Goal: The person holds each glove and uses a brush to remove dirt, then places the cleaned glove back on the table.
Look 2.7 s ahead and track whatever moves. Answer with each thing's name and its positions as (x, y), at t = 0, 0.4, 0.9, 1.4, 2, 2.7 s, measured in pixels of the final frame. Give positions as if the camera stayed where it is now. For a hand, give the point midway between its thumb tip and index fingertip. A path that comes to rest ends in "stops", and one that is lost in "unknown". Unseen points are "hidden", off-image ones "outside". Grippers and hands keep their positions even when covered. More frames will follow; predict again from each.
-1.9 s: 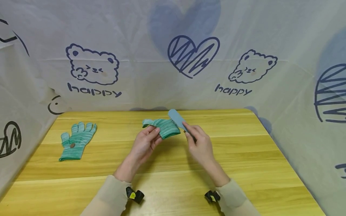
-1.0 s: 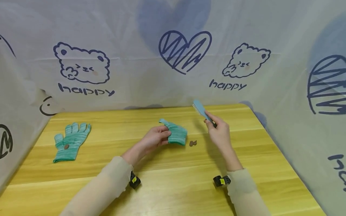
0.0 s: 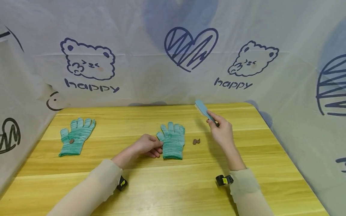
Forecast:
left hand: (162, 144) (162, 143) (166, 147) (161, 142) (120, 121) (75, 124)

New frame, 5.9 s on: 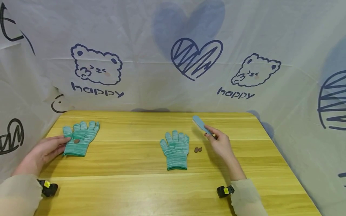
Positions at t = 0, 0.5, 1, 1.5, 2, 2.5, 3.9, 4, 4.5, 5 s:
green knit glove: hidden hidden hidden (119, 122) (147, 120) (171, 122) (181, 126) (181, 127) (177, 125) (176, 123)
light blue brush: (204, 128) (202, 126) (204, 128) (203, 125) (201, 122) (195, 121) (192, 124) (191, 124) (191, 124) (189, 125)
small brown dirt clump: hidden hidden hidden (117, 120) (145, 118) (170, 120) (182, 123) (182, 123) (179, 122) (177, 121)
right hand: (204, 128) (204, 128) (203, 128) (203, 126) (201, 123) (196, 125) (192, 126) (192, 126) stops

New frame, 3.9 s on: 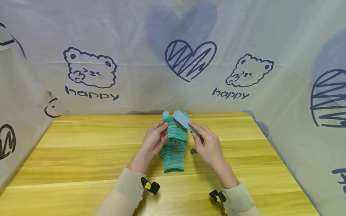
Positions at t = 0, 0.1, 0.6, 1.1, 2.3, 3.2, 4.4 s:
green knit glove: (177, 128) (177, 128) (173, 127) (172, 125) (173, 123) (172, 122) (175, 125)
light blue brush: (188, 125) (187, 125) (187, 125) (185, 126) (186, 125) (207, 118) (198, 123)
right hand: (188, 127) (188, 127) (188, 128) (186, 129) (187, 128) (204, 121) (199, 125)

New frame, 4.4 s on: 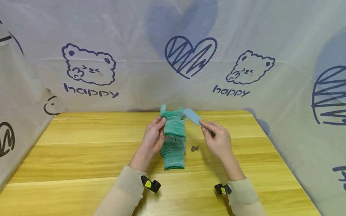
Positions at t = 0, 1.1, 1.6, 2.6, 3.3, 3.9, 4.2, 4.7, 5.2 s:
light blue brush: (198, 121) (196, 122) (204, 118) (190, 124) (198, 117) (185, 124) (185, 125) (191, 120) (187, 122)
small brown dirt clump: (183, 118) (183, 118) (195, 140) stops
right hand: (199, 123) (198, 124) (204, 121) (191, 126) (199, 121) (187, 126) (187, 127) (193, 124) (188, 125)

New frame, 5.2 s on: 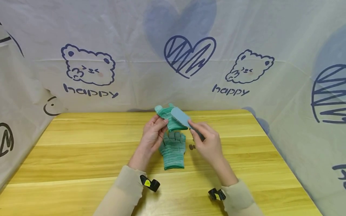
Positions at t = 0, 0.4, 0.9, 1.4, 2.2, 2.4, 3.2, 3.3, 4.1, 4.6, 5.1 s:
green knit glove: (172, 118) (171, 117) (173, 118) (174, 119) (174, 119) (174, 119) (178, 124) (178, 124) (179, 125) (183, 122) (190, 121)
light blue brush: (187, 122) (183, 123) (186, 122) (188, 121) (204, 114) (203, 112) (186, 118) (185, 119) (185, 121) (191, 120) (199, 115)
left hand: (166, 116) (167, 116) (168, 116) (167, 116) (166, 116) (167, 116) (173, 120) (174, 120) (175, 121) (177, 122) (180, 121)
right hand: (188, 125) (185, 126) (187, 125) (189, 124) (203, 117) (200, 117) (179, 132) (178, 133) (182, 131) (190, 126) (198, 122)

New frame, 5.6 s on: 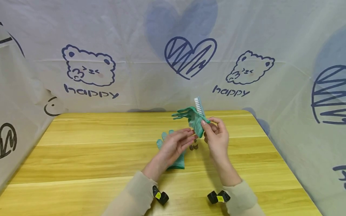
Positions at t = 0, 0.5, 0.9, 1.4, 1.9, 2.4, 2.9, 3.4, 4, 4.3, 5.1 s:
green knit glove: (194, 120) (187, 121) (181, 121) (179, 120) (175, 122) (173, 121) stops
light blue brush: (202, 114) (199, 116) (196, 119) (193, 123) (193, 123) (192, 121) (183, 126) (183, 125) (186, 124) (191, 122) (185, 124)
left hand: (187, 129) (184, 128) (180, 125) (176, 124) (169, 121) (167, 120) stops
right hand: (202, 120) (198, 122) (195, 125) (190, 128) (194, 126) (191, 122) (182, 126) (182, 127) (185, 125) (190, 123) (184, 126)

